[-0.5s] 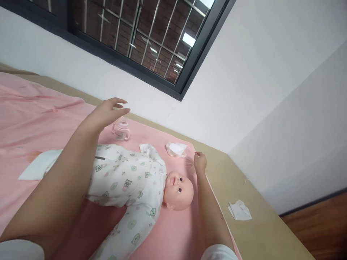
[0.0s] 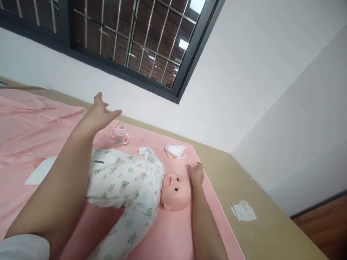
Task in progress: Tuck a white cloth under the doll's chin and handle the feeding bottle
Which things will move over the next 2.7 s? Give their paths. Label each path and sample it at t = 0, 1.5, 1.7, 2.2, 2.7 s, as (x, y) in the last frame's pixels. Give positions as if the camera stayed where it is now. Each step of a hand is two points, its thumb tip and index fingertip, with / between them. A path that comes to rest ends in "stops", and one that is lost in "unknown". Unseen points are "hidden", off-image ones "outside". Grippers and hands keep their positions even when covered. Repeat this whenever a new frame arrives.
pink baby feeding bottle with handles: (120, 135) (138, 130) (150, 135) (165, 159) (165, 161)
clear plastic bottle cap: (193, 166) (196, 170) (201, 159) (186, 151) (178, 155)
left hand: (123, 111)/(99, 93) (141, 129)/(135, 117) (151, 136)/(147, 117) (161, 167)/(171, 138) (161, 171)/(173, 141)
right hand: (189, 165)/(196, 163) (192, 170)/(198, 164) (197, 159)/(202, 153) (178, 162)/(187, 138) (166, 177)/(179, 141)

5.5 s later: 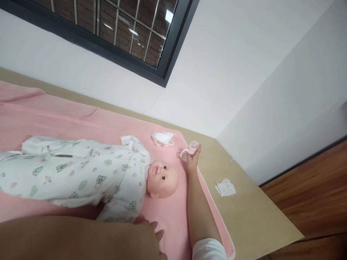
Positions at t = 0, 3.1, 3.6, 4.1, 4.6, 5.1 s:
pink baby feeding bottle with handles: (187, 153) (187, 153) (187, 153) (187, 153) (184, 144) (160, 144)
clear plastic bottle cap: (194, 147) (194, 147) (194, 147) (194, 147) (193, 139) (178, 140)
right hand: (187, 152)/(200, 143) (189, 158)/(188, 156) (190, 158)/(190, 155) (203, 145)/(202, 144) (190, 138)/(195, 132) (171, 148)/(176, 128)

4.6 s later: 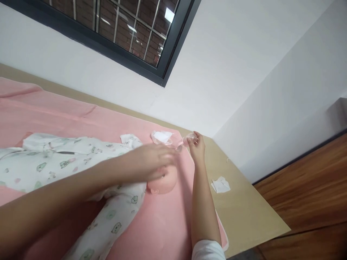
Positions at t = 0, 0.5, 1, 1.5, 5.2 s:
pink baby feeding bottle with handles: (183, 144) (160, 143) (151, 143) (152, 144) (102, 122)
clear plastic bottle cap: (191, 139) (178, 139) (163, 142) (163, 146) (183, 156)
left hand: (167, 167)/(174, 167) (156, 152)/(166, 124) (143, 143)/(157, 136) (142, 141)/(155, 137) unknown
right hand: (189, 138)/(194, 132) (173, 147)/(178, 128) (157, 148)/(161, 130) (157, 150)/(156, 135) (176, 155)/(193, 151)

